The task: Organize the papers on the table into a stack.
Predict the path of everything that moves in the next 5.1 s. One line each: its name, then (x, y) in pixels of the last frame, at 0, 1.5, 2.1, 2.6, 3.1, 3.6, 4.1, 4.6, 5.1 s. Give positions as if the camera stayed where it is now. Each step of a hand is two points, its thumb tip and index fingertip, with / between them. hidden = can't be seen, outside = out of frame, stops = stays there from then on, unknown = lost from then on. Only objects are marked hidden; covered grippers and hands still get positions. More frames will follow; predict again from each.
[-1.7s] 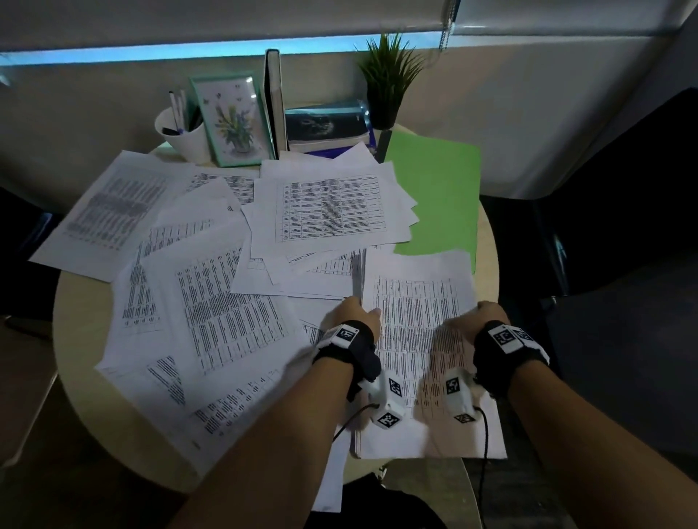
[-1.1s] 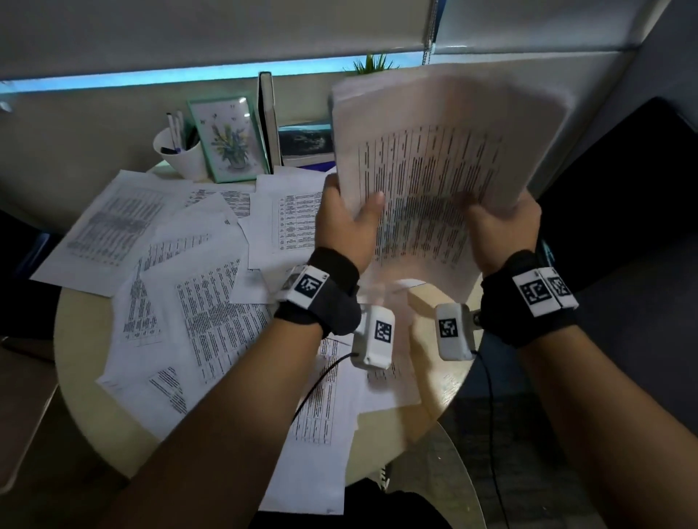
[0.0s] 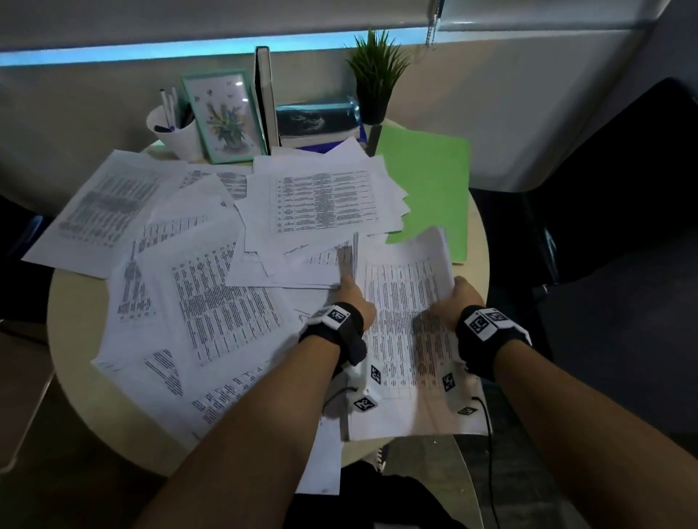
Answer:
thick stack of printed papers: (410, 333) (379, 315) stops
bundle of printed papers: (218, 300) (193, 302) (194, 303) (194, 299) (187, 301) (163, 300) (152, 298) (144, 304) (104, 272)
printed sheet with table: (109, 207) (109, 207) (109, 207) (107, 212) (131, 265) hidden hidden hidden hidden
left hand: (358, 304)/(348, 286) (168, 322)/(103, 317) (133, 300)/(91, 292) (128, 267)/(106, 256) (168, 299)/(151, 275) (142, 295)/(79, 276) (111, 289)/(105, 298) (91, 296)/(86, 292) (39, 269)/(37, 257)
right hand: (431, 307)/(445, 295) (240, 324)/(270, 291) (237, 326)/(272, 292) (240, 314)/(272, 284) (249, 306)/(265, 286) (226, 301)/(243, 292) (211, 315)/(235, 289) (238, 320)/(250, 294) (216, 300)/(243, 280)

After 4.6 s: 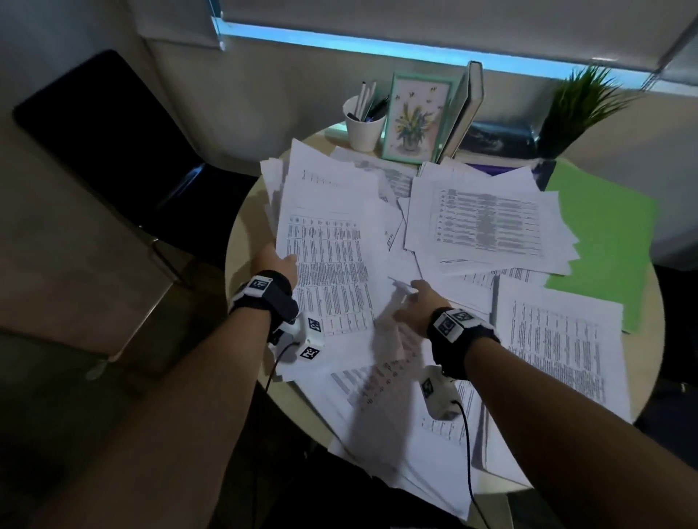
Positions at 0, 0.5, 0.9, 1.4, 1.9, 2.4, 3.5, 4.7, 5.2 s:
bundle of printed papers: (330, 273) (311, 235) (327, 272) (381, 264) (385, 264) (375, 304) (364, 162) (414, 175) (422, 169)
left hand: (292, 252)/(283, 246) (268, 218)/(264, 207) (295, 266)/(269, 267) (291, 268)/(289, 281) (302, 274)/(300, 279) (322, 269)/(296, 277) (328, 176)/(312, 171) (372, 172)/(360, 161) (397, 164)/(379, 161)
right hand: (398, 313)/(408, 292) (385, 289)/(403, 277) (372, 280)/(386, 276) (429, 278)/(436, 276) (424, 286)/(426, 297) (421, 307)/(429, 306) (413, 181)/(422, 174) (453, 182)/(459, 174) (456, 180)/(454, 163)

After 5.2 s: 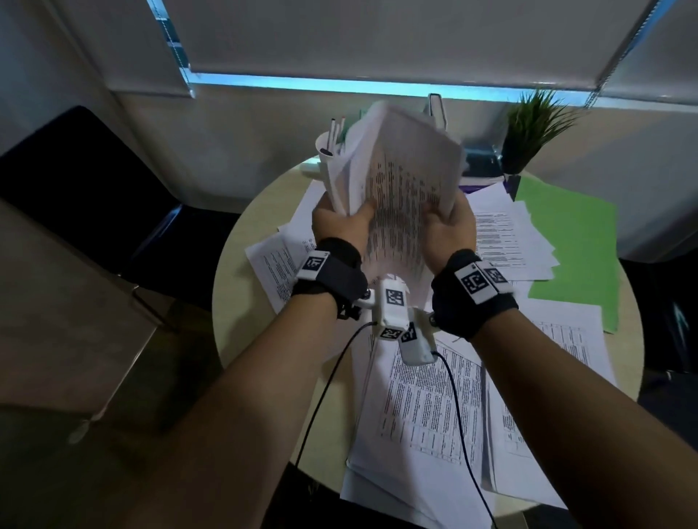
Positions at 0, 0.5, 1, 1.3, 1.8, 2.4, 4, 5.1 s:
bundle of printed papers: (398, 202) (402, 215) (405, 214) (402, 200) (417, 198) (472, 222) (585, 391) (551, 393)
loose bunch of printed sheets: (428, 404) (428, 404) (428, 404) (428, 404) (428, 404) (428, 404) (428, 404) (418, 429)
left hand: (374, 199)/(356, 197) (359, 212)/(345, 202) (347, 196)/(333, 178) (343, 190)/(329, 163) (358, 204)/(351, 185) (394, 222)/(385, 207) (486, 338)/(454, 306) (392, 370)/(385, 363)
right hand: (432, 210)/(427, 194) (440, 214)/(442, 199) (443, 213)/(448, 199) (448, 207)/(455, 187) (457, 226)/(464, 204) (497, 252)/(504, 244) (582, 360)/(595, 353) (406, 388)/(420, 345)

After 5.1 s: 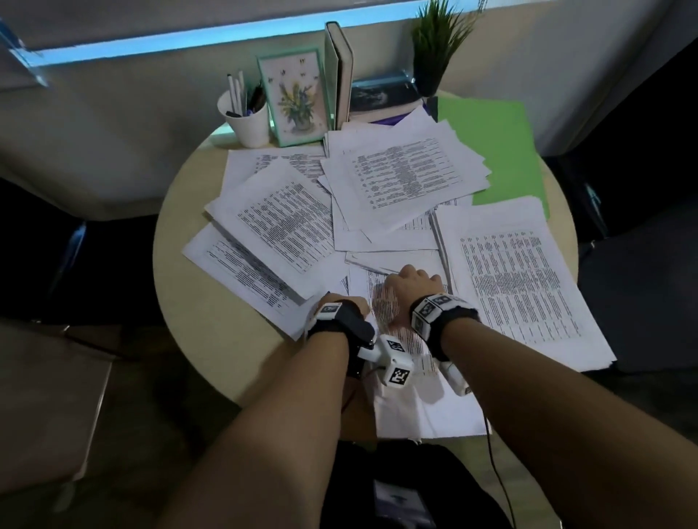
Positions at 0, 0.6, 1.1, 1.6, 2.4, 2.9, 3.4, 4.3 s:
loose bunch of printed sheets: (414, 349) (365, 336) (370, 333) (366, 331) (385, 317) (358, 227) (347, 204) (343, 285)
printed sheet with table: (286, 224) (286, 224) (286, 224) (286, 224) (272, 179) hidden hidden (222, 209)
printed sheet with table: (245, 273) (245, 273) (245, 273) (245, 273) (235, 197) (196, 211) (165, 223) (165, 223)
left hand: (370, 316)/(362, 312) (320, 298)/(306, 299) (317, 304)/(305, 306) (311, 297)/(295, 305) (358, 226)/(326, 230) (307, 124)/(281, 133) (286, 196)/(288, 207) (305, 299)/(292, 290)
right hand: (388, 328)/(390, 285) (406, 298)/(386, 268) (415, 295)/(439, 250) (412, 274)/(406, 246) (396, 273)/(392, 274) (393, 232)/(391, 242) (388, 196)/(383, 203) (371, 273)/(397, 282)

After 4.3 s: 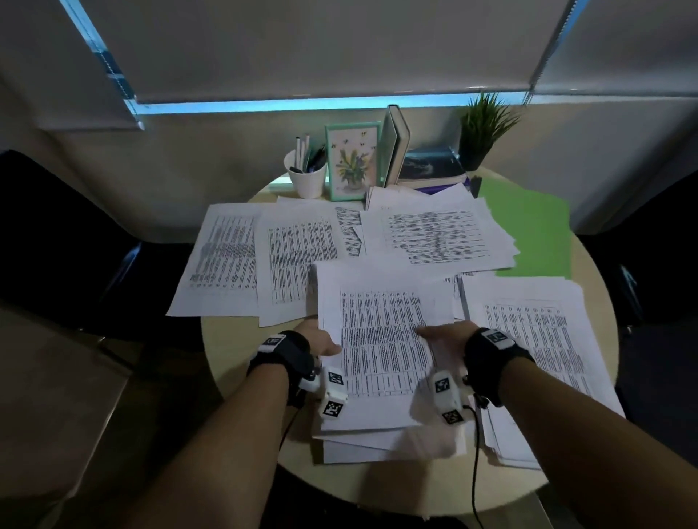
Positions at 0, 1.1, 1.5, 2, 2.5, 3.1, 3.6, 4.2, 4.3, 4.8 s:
loose bunch of printed sheets: (382, 340) (366, 272) (370, 245) (361, 249) (383, 293) (373, 326) (371, 317) (374, 295) (370, 298) (374, 274)
left hand: (341, 348)/(328, 336) (328, 307)/(312, 302) (334, 286)/(322, 288) (334, 293)/(315, 306) (357, 293)/(331, 293) (346, 304)/(308, 309) (342, 287)/(333, 301) (335, 275)/(332, 269) (331, 275)/(322, 269) (328, 238)/(319, 235)
right hand: (409, 333)/(431, 343) (402, 326)/(414, 315) (414, 288)/(422, 282) (432, 266)/(446, 253) (411, 270)/(417, 267) (411, 305)/(416, 295) (407, 278)/(397, 282) (417, 264)/(407, 269) (410, 277)/(409, 276) (418, 240)/(424, 223)

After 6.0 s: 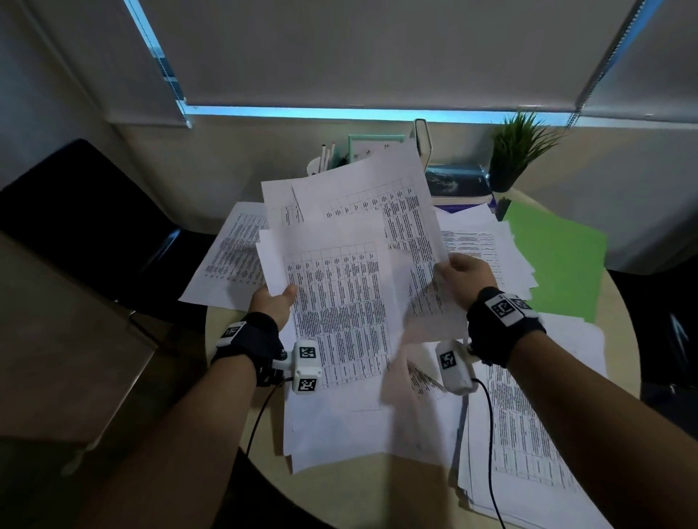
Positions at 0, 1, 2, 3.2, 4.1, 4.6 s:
loose bunch of printed sheets: (344, 316) (346, 352) (372, 378) (361, 220) (377, 230) (380, 238)
left hand: (294, 284)/(290, 288) (303, 314)/(300, 316) (355, 334)/(317, 327) (326, 223)/(309, 219) (344, 221)/(327, 208) (350, 226)/(330, 214)
right hand: (442, 265)/(435, 269) (414, 289)/(419, 291) (400, 329)/(407, 323) (408, 225)/(412, 221) (416, 212)/(428, 204) (421, 226)/(434, 216)

